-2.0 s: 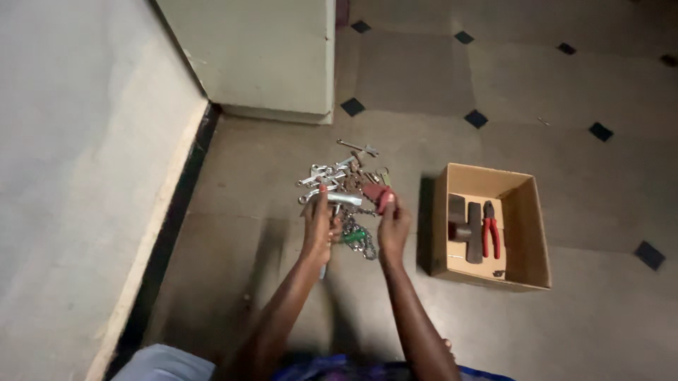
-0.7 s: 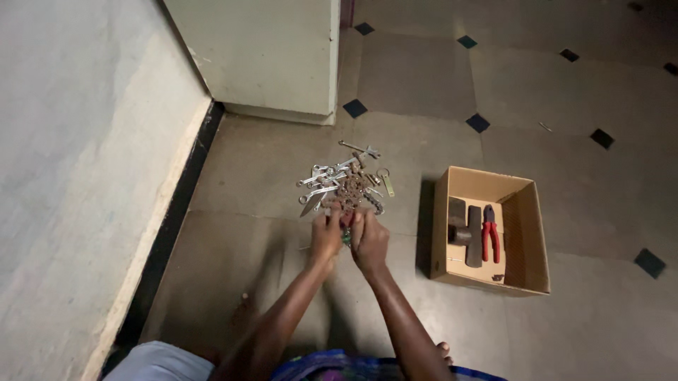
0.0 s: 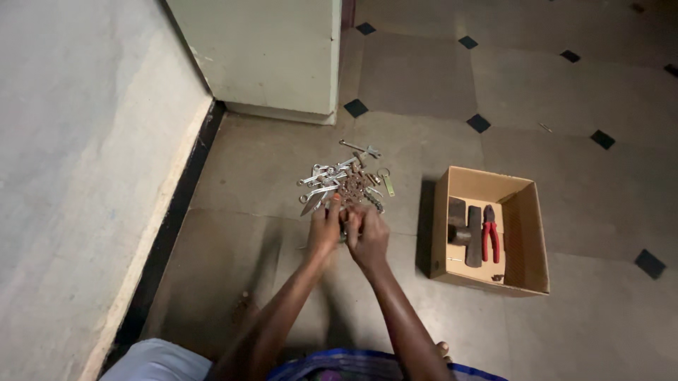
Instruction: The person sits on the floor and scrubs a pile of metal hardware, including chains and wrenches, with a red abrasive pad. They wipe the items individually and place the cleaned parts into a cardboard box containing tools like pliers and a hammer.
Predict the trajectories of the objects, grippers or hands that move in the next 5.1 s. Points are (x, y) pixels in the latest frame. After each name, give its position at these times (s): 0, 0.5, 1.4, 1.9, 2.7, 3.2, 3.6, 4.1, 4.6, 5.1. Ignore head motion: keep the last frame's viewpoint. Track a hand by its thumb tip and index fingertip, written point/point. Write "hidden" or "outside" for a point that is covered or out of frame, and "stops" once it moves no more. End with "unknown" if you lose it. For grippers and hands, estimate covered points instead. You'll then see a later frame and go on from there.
silver T-handle socket wrench: (354, 214) (356, 207) (333, 202) (363, 184) (347, 178) (337, 195) (346, 185) (341, 203) (326, 212) (341, 212)
red abrasive pad: (347, 215) (344, 219) (339, 227) hidden hidden hidden hidden hidden (328, 216) (328, 219)
left hand: (338, 193)/(344, 206) (348, 196)/(350, 198) (329, 198)/(334, 207) (355, 201)/(353, 193) (349, 201)/(340, 212) (339, 205)/(344, 226) (351, 209)/(343, 218) (320, 191)/(325, 200) (312, 179)/(312, 190) (318, 186)/(323, 205)
right hand: (352, 213)/(355, 209) (350, 220)/(355, 218) (337, 233)/(343, 222) (359, 208)/(354, 226) (357, 207)/(355, 217) (341, 215)/(346, 213) (359, 204)/(348, 215) (331, 218)/(338, 221) (333, 219)/(334, 214) (330, 223)/(328, 209)

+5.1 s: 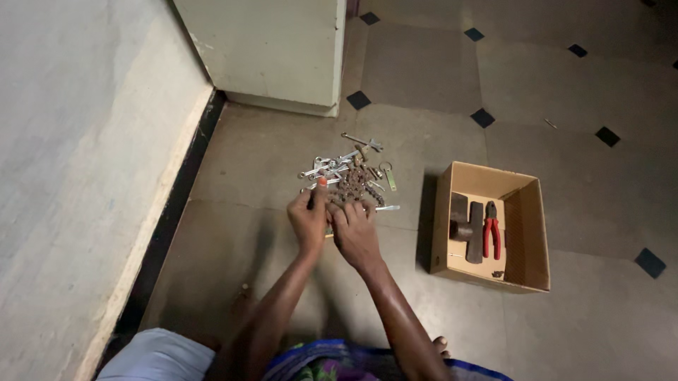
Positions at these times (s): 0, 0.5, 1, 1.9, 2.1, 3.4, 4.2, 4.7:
silver T-handle socket wrench: (344, 210) (325, 205) (329, 209) (336, 213) (329, 206) (338, 208) (324, 203) (319, 207)
red abrasive pad: (331, 216) (345, 213) (357, 210) (328, 217) (360, 205) (363, 208) (355, 204) (328, 213)
left hand: (322, 183)/(326, 202) (311, 175)/(315, 199) (310, 179)/(314, 203) (324, 186)/(327, 199) (319, 177)/(318, 197) (332, 191)/(335, 192) (298, 173)/(285, 171) (317, 181)/(311, 174)
right hand: (332, 220)/(330, 206) (348, 213)/(347, 199) (362, 211)/(359, 200) (337, 222)/(332, 208) (358, 210)/(360, 202) (366, 212)/(368, 201) (356, 208)/(359, 198) (334, 219)/(329, 215)

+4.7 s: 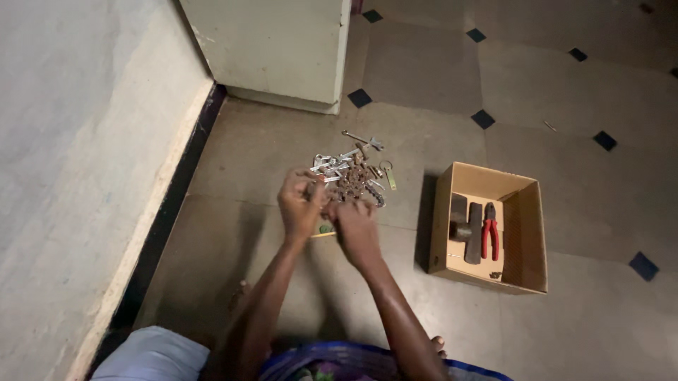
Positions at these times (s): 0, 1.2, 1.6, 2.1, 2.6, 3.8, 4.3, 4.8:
silver T-handle socket wrench: (321, 206) (323, 213) (345, 190) (298, 191) (350, 187) (363, 203) hidden hidden
red abrasive pad: (329, 212) (335, 213) (332, 219) (327, 226) hidden (373, 197) (362, 198) (360, 192)
left hand: (320, 180)/(314, 172) (311, 185)/(318, 195) (351, 196)/(354, 205) (288, 175)/(307, 175) (349, 193)/(355, 198) (359, 209)/(361, 206) (354, 205)/(358, 205) (356, 207)/(356, 204)
right hand: (336, 218)/(331, 215) (340, 218)/(335, 211) (349, 209)/(352, 205) (324, 232)/(329, 227) (365, 199)/(360, 186) (376, 188)/(368, 203) (366, 202)/(363, 196) (367, 194)/(361, 189)

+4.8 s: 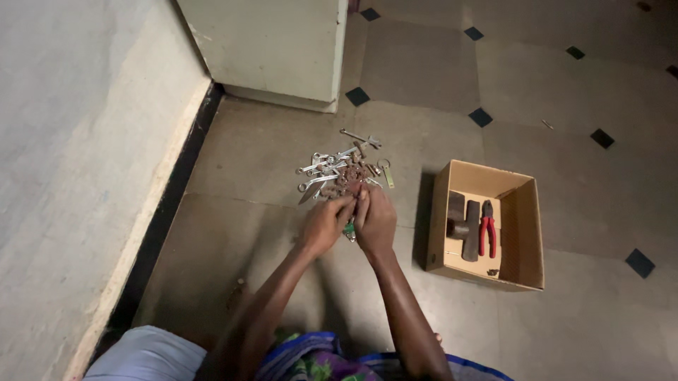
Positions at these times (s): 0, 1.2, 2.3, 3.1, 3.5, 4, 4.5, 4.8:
silver T-handle socket wrench: hidden (338, 181) (327, 183) (328, 188) (326, 191) (318, 191) (332, 199) (321, 197)
red abrasive pad: (357, 189) (365, 191) (351, 197) (349, 201) (343, 205) (354, 203) (340, 211) (356, 208)
left hand: (353, 205)/(352, 202) (328, 188)/(338, 196) (320, 180)/(313, 165) (323, 192)/(318, 173) (323, 200)/(318, 184) (308, 185)/(300, 169) (329, 203)/(326, 188) (309, 191)/(303, 179)
right hand: (364, 192)/(358, 187) (376, 193)/(363, 192) (355, 206)/(350, 192) (351, 209)/(349, 200) (350, 215)/(346, 199) (358, 209)/(354, 200) (345, 220)/(341, 207) (356, 211)/(356, 204)

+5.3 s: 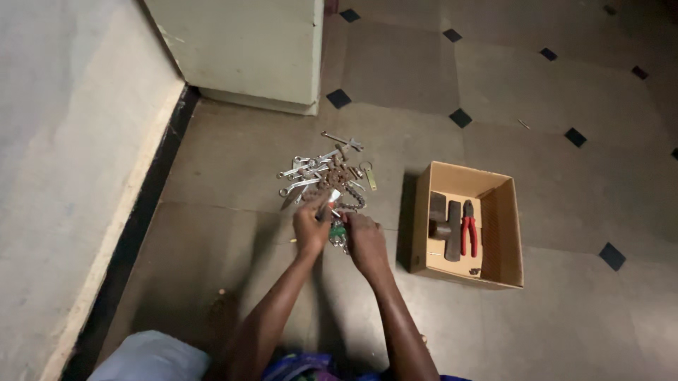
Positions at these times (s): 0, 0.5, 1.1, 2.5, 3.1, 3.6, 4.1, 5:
silver T-handle socket wrench: (333, 205) (417, 211) (445, 222) (445, 209) stops
red abrasive pad: (344, 218) hidden hidden hidden hidden (375, 214) (351, 169) (348, 191)
rusty brown chain: (332, 178) (332, 178) (332, 178) (339, 184) (344, 194) (319, 209) (329, 233) (323, 217)
left hand: (332, 204)/(329, 189) (346, 219)/(346, 210) (347, 247)/(345, 243) (342, 200)/(332, 190) (338, 206)/(331, 203) (318, 199)/(312, 198) (334, 197)/(329, 190) (317, 202)/(313, 198)
right hand: (346, 222)/(343, 216) (432, 229)/(433, 224) (444, 230)/(451, 232) (353, 234)/(352, 228) (358, 228)/(356, 222) (367, 207)/(374, 197) (344, 189)/(343, 174) (356, 206)/(354, 200)

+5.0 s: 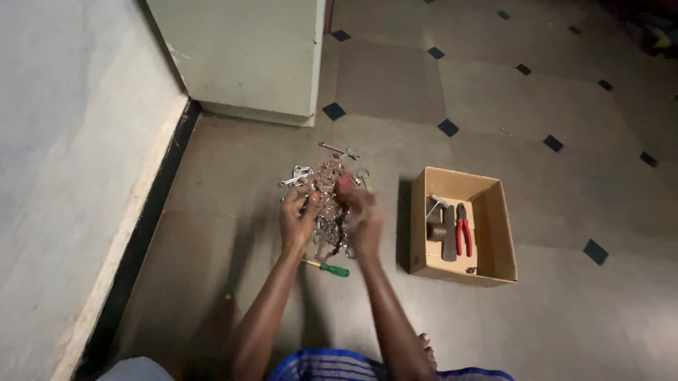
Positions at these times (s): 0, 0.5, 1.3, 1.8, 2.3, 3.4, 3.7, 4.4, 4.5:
red abrasive pad: (344, 185) (359, 178) (352, 192) (327, 196) (345, 186) (364, 197) (371, 218) (384, 215) (386, 213)
rusty brown chain: (327, 196) (315, 181) (336, 192) (324, 181) (315, 180) (332, 186) (330, 187) (334, 193) (335, 192)
left hand: (316, 197)/(311, 194) (300, 183)/(295, 182) (324, 199)/(318, 198) (313, 190)/(306, 189) (302, 187)/(300, 191) (319, 193)/(314, 190) stops
right hand: (353, 199)/(350, 194) (364, 211)/(361, 185) (360, 213)/(354, 193) (338, 220)/(330, 201) (346, 205)/(346, 191) (368, 212)/(363, 200) (356, 211)/(363, 211) (383, 198)/(379, 202) (385, 197)/(381, 201)

